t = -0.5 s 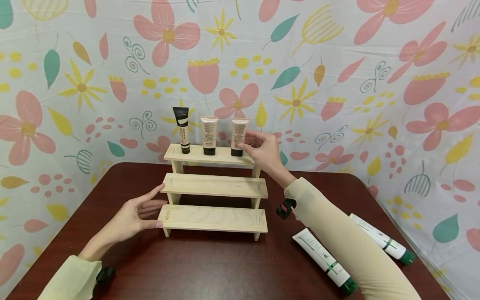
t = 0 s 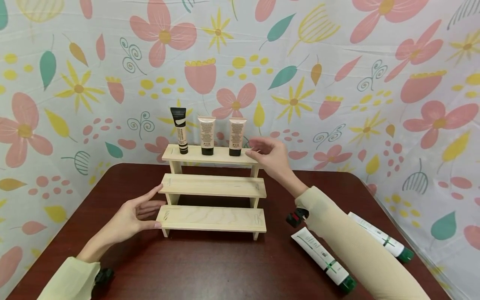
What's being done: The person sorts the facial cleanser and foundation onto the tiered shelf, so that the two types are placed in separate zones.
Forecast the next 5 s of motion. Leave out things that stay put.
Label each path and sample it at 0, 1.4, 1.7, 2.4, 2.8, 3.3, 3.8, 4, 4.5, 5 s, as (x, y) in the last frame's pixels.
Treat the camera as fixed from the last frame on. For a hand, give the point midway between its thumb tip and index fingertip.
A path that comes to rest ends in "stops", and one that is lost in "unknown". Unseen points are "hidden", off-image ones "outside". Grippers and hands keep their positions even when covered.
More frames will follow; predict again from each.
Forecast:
right hand: (255, 147) (319, 230) (326, 240) (331, 249) (331, 252) (329, 249) (328, 250) (328, 250) (327, 252) (325, 256)

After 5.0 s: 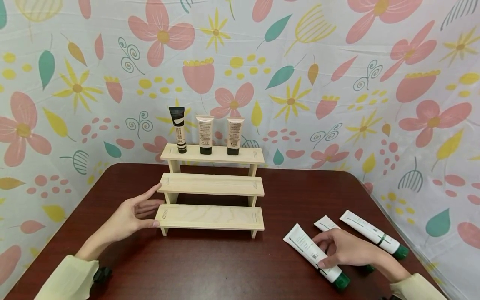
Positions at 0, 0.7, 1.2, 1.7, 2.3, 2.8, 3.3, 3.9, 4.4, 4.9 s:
white cleanser tube with green cap: (316, 255) (310, 247) (303, 236) (296, 228) (279, 207) (256, 191) (231, 173) (202, 162) (187, 159) (182, 159)
right hand: (321, 253) (317, 246) (312, 235) (305, 228) (285, 210) (263, 193) (237, 177) (209, 166) (195, 162) (189, 163)

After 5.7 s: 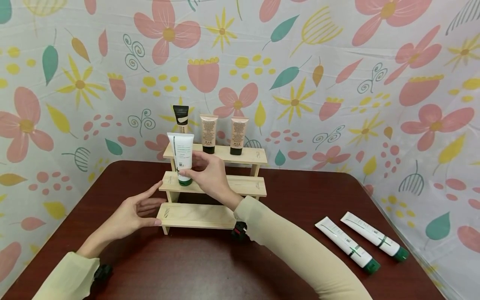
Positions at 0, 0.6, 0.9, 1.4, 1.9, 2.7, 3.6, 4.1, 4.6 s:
white cleanser tube with green cap: (347, 244) (347, 244) (347, 244) (347, 244) (347, 244) (347, 244) (347, 244) (363, 250) (361, 249)
right hand: (191, 162) (209, 171) (226, 182) (255, 196) (283, 208) (316, 219) (352, 236) (359, 242) (354, 240)

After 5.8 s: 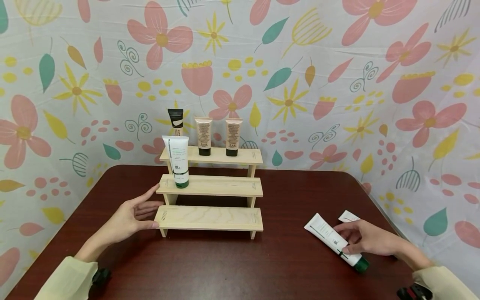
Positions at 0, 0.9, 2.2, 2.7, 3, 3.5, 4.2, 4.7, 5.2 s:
white cleanser tube with green cap: (336, 242) (334, 243) (322, 238) (308, 225) (301, 217) (292, 204) (278, 185) (257, 172) (233, 164)
right hand: (346, 239) (343, 240) (330, 238) (316, 225) (310, 219) (302, 208) (285, 188) (264, 175) (239, 168)

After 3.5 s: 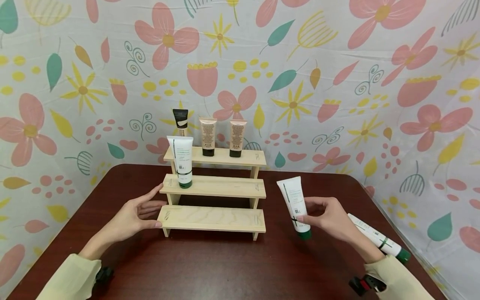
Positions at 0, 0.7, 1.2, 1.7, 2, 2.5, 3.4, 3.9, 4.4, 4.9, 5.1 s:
white cleanser tube with green cap: (295, 207) (282, 187) (261, 173) (237, 165) (223, 164) (216, 163) stops
right hand: (305, 210) (289, 190) (268, 177) (243, 169) (230, 167) (223, 165) (221, 166) (221, 166) (240, 176) (280, 189) (299, 194)

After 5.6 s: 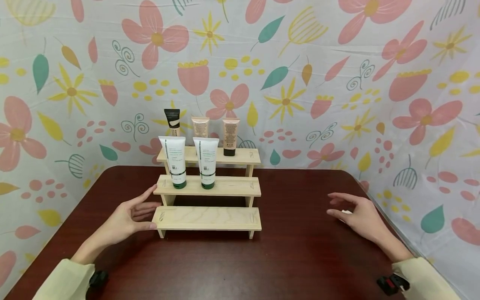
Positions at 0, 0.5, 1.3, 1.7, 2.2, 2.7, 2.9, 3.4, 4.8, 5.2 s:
white cleanser tube with green cap: (369, 232) (369, 232) (370, 232) (367, 231) (355, 229) (352, 230) (353, 230) (348, 230) (345, 230) (335, 220)
right hand: (335, 204) (359, 217) (375, 228) (371, 227) (358, 226) (358, 225) (358, 224) (354, 226) (352, 229) (340, 220)

